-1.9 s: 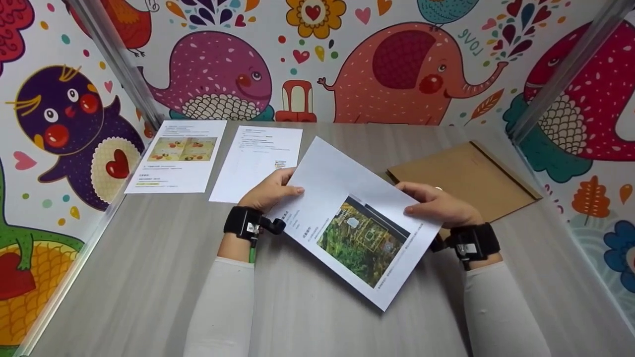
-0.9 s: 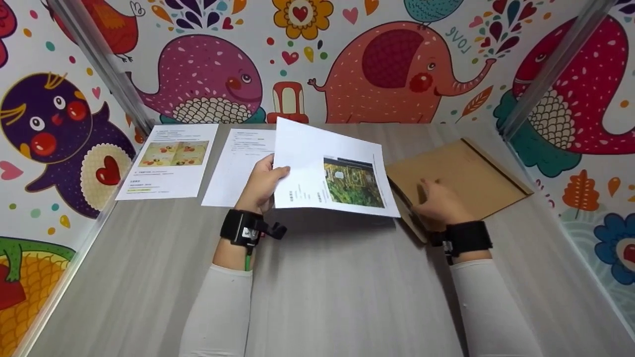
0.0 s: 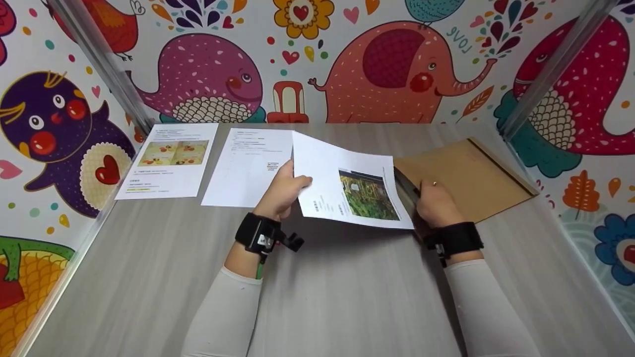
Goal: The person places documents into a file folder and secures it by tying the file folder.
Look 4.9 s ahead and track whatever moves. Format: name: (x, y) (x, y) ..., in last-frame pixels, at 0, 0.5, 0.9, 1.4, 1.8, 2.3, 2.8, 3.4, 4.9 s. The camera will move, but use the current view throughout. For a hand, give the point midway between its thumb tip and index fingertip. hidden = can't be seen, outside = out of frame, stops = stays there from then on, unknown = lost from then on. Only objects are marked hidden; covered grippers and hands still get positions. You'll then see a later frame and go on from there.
paper sheet with green photo: (349, 184) (356, 186) (361, 183) (374, 187) (379, 193) (371, 196) (367, 199) (359, 204) (356, 211)
brown string-tie file folder: (463, 184) (462, 183) (460, 183) (456, 184) (444, 185) (425, 187) (424, 188) (414, 194) (416, 195)
left hand: (310, 172) (312, 175) (320, 178) (337, 185) (352, 197) (352, 201) (349, 200) (346, 203) (347, 218)
right hand: (424, 195) (425, 187) (422, 185) (418, 186) (405, 189) (388, 194) (385, 196) (376, 202) (377, 213)

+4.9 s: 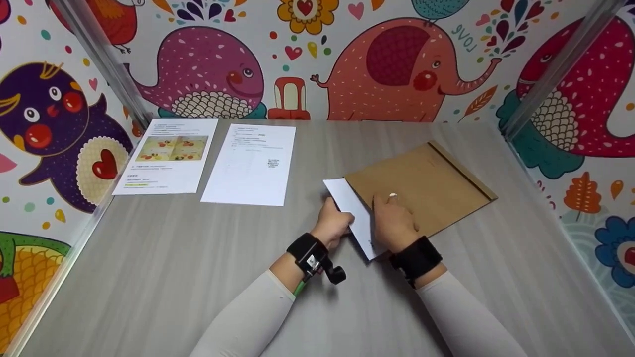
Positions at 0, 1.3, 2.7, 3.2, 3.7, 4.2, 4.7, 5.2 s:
paper sheet with green photo: (357, 210) (337, 194) hidden hidden hidden hidden hidden hidden
white text-only paper sheet: (250, 163) (250, 163) (250, 163) (250, 164) (271, 183) (283, 203) (279, 207) (284, 210)
brown string-tie file folder: (419, 194) (392, 196) (434, 193) stops
left hand: (349, 217) (345, 203) (292, 172) (242, 176) (259, 201) (258, 208) (260, 210) (265, 213)
right hand: (379, 212) (360, 203) (359, 199) (333, 211) (322, 212) (330, 209) (337, 207) (333, 204)

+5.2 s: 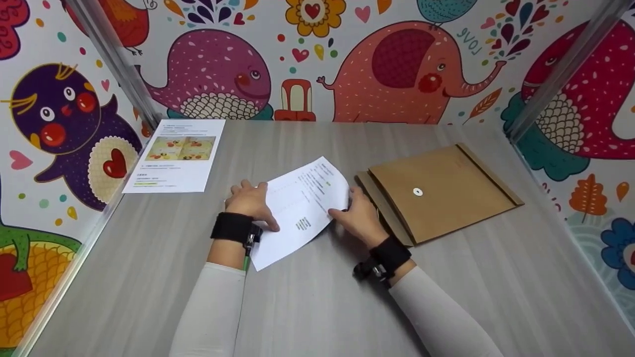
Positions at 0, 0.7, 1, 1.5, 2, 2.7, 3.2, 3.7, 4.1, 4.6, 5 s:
white text-only paper sheet: (291, 209) (291, 227) (289, 236) (318, 209) (341, 210) (347, 271) (334, 244) (332, 184) (343, 182) (348, 179) (354, 177)
left hand: (272, 213) (282, 209) (285, 206) (287, 186) (295, 175) (326, 207) (301, 197) (272, 168) (290, 174) (293, 178) (299, 177)
right hand: (339, 204) (332, 205) (334, 210) (365, 186) (386, 176) (351, 211) (360, 196) (394, 177) (390, 182) (400, 182) (403, 182)

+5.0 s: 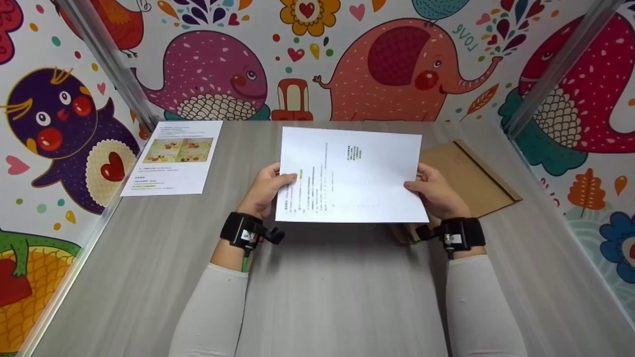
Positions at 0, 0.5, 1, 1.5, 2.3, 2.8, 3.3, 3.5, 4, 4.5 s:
white text-only paper sheet: (351, 176) (336, 179) (312, 169) (329, 176) (348, 189) (352, 187) (353, 193) (354, 193) (353, 190) (361, 188)
left hand: (297, 177) (292, 178) (271, 166) (286, 171) (303, 182) (307, 183) (307, 183) (306, 183) (309, 181) (319, 186)
right hand: (400, 180) (404, 179) (398, 202) (410, 192) (416, 186) (415, 186) (416, 185) (415, 186) stops

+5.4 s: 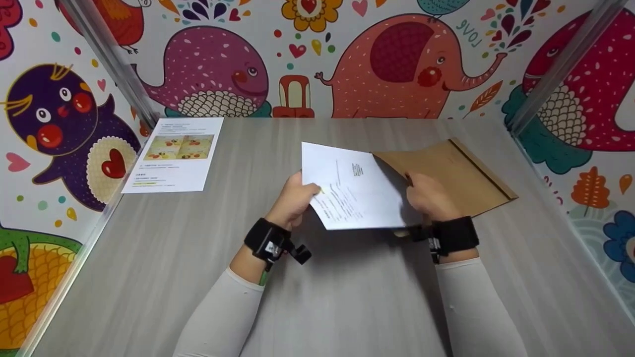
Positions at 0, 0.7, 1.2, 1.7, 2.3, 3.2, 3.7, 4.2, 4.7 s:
white text-only paper sheet: (364, 190) (366, 200) (367, 201) (367, 197) (373, 205) (366, 186) (369, 195) (371, 202) (358, 202)
brown string-tie file folder: (444, 181) (445, 183) (444, 177) (437, 171) (442, 169) (431, 167) (431, 170) (425, 172) (404, 180)
left hand: (322, 185) (332, 199) (338, 202) (336, 198) (340, 205) (326, 191) (338, 198) (346, 203) (338, 202)
right hand: (409, 184) (403, 198) (408, 178) (413, 181) (424, 185) (416, 176) (414, 180) (406, 181) (380, 193)

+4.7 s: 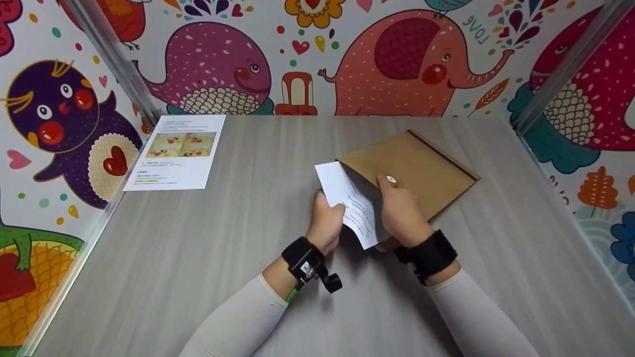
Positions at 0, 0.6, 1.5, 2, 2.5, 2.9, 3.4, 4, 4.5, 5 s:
white text-only paper sheet: (361, 201) (356, 209) (357, 203) (345, 197) hidden hidden hidden hidden hidden hidden
brown string-tie file folder: (408, 179) (401, 185) (400, 179) (387, 185) (374, 191) (424, 182) stops
left hand: (341, 201) (340, 205) (343, 207) (347, 205) (345, 210) (346, 204) (341, 202) (325, 193) (242, 171) (219, 189)
right hand: (384, 192) (378, 205) (381, 188) (373, 191) (360, 199) (398, 194) (390, 200) (374, 196) (326, 198) (316, 205)

